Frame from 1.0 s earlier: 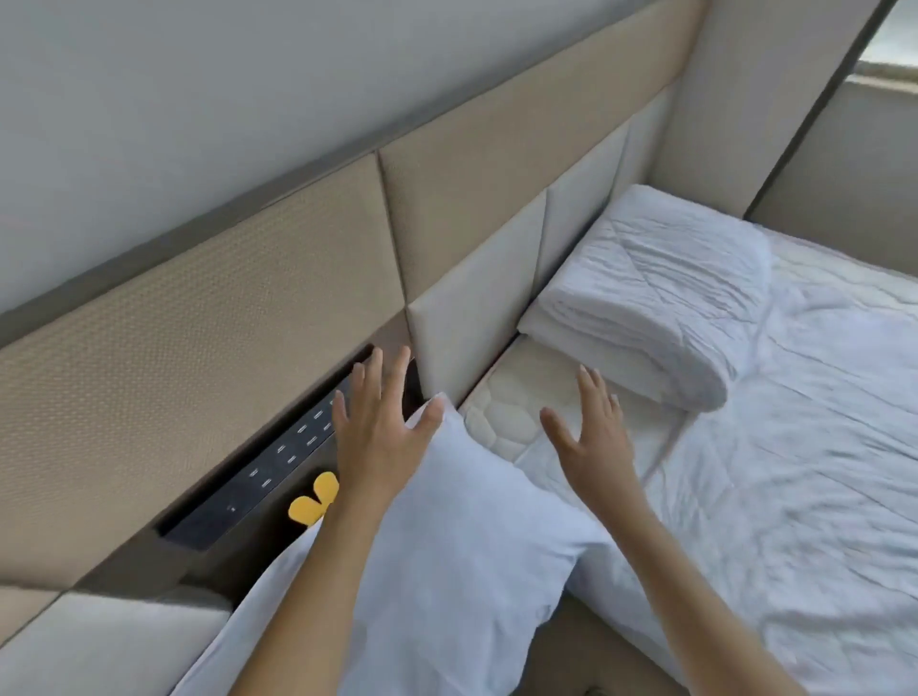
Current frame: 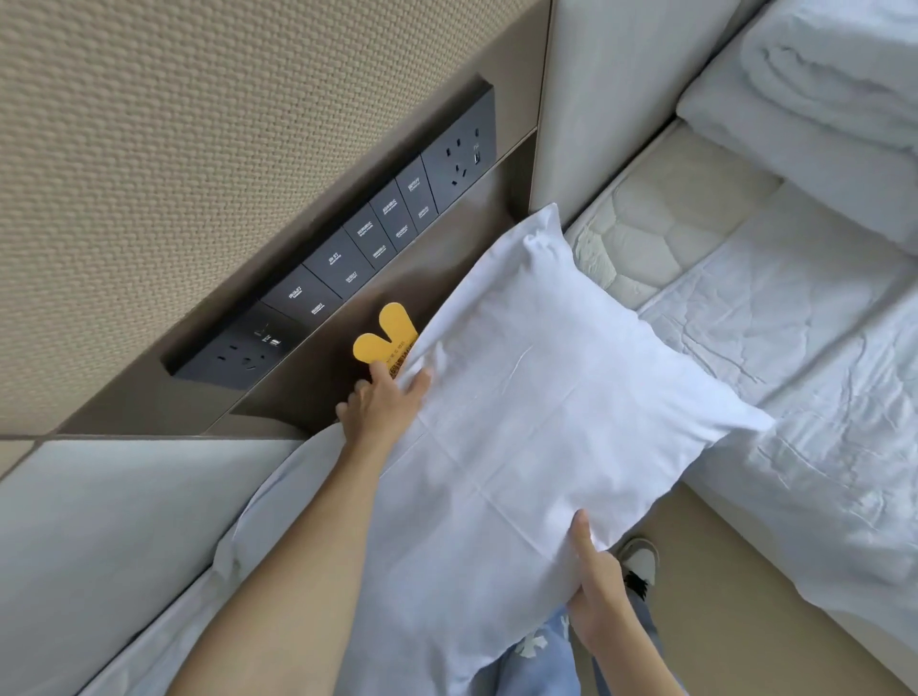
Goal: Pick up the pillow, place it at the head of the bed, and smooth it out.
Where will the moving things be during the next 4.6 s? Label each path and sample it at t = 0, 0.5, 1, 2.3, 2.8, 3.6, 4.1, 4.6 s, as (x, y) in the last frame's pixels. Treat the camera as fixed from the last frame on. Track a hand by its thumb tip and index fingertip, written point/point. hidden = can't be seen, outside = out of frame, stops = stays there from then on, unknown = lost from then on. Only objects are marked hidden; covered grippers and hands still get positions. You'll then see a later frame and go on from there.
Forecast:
white pillow: (495, 474) (503, 496) (742, 508) outside outside outside outside outside
left hand: (426, 368)/(389, 383) (445, 398)/(433, 410) (569, 305)/(544, 336) outside outside outside outside outside
right hand: (571, 507)/(555, 555) (595, 504)/(572, 523) (891, 469)/(844, 457) outside outside outside outside outside

